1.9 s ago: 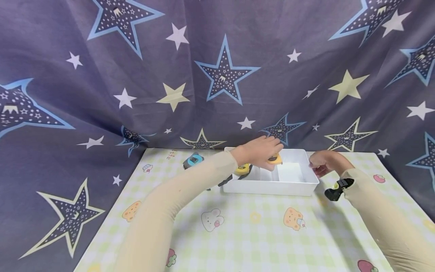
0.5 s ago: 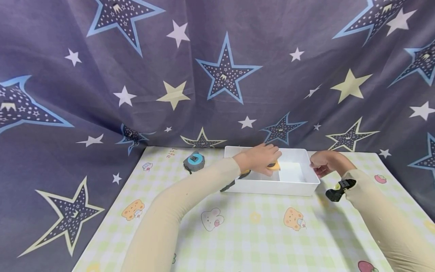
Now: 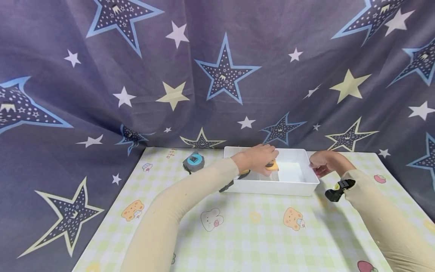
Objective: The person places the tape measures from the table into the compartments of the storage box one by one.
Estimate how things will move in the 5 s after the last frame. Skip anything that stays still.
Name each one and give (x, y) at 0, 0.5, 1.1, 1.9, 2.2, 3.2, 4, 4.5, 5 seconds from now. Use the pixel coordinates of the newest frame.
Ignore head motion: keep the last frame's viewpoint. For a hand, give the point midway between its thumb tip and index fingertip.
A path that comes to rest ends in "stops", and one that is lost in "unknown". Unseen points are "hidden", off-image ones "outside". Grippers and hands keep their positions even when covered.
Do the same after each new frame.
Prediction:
orange tape measure: (271, 165) (270, 166) (272, 167) (271, 165) (271, 164) (271, 165) (270, 166) (267, 173) (267, 174)

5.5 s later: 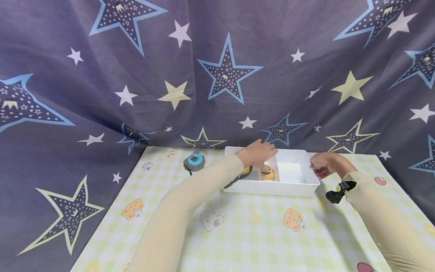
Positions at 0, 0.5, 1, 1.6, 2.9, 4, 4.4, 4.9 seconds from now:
left hand: (267, 160) (264, 158) (255, 149) (227, 142) (200, 157) stops

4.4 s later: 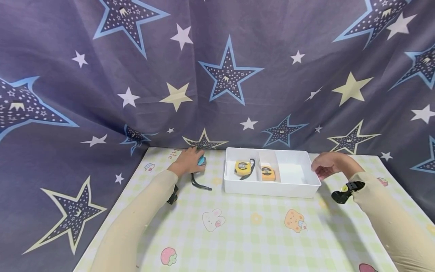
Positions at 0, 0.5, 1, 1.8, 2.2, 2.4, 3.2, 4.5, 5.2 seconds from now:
blue and gray tape measure: (199, 162) (199, 162) (199, 162) (200, 163) (199, 162) (199, 162) (199, 161) (201, 160) (202, 154)

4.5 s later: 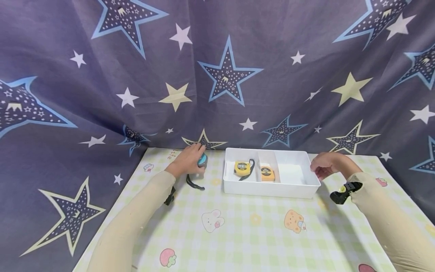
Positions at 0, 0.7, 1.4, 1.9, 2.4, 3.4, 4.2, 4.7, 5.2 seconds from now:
blue and gray tape measure: (200, 160) (201, 154) (203, 154) (209, 152) (218, 147) (236, 139) (261, 133) (287, 135) (306, 138)
left hand: (199, 159) (200, 153) (202, 152) (207, 150) (215, 146) (236, 137) (261, 133) (286, 134) (305, 136)

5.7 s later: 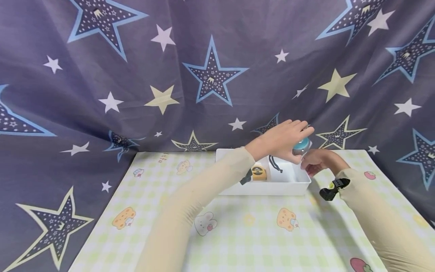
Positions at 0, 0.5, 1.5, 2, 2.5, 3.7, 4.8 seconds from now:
blue and gray tape measure: (301, 146) (294, 152) (291, 157) (290, 157) (287, 160) (287, 164) (283, 166)
left hand: (300, 144) (292, 151) (288, 156) (289, 156) (286, 159) (286, 162) (282, 164)

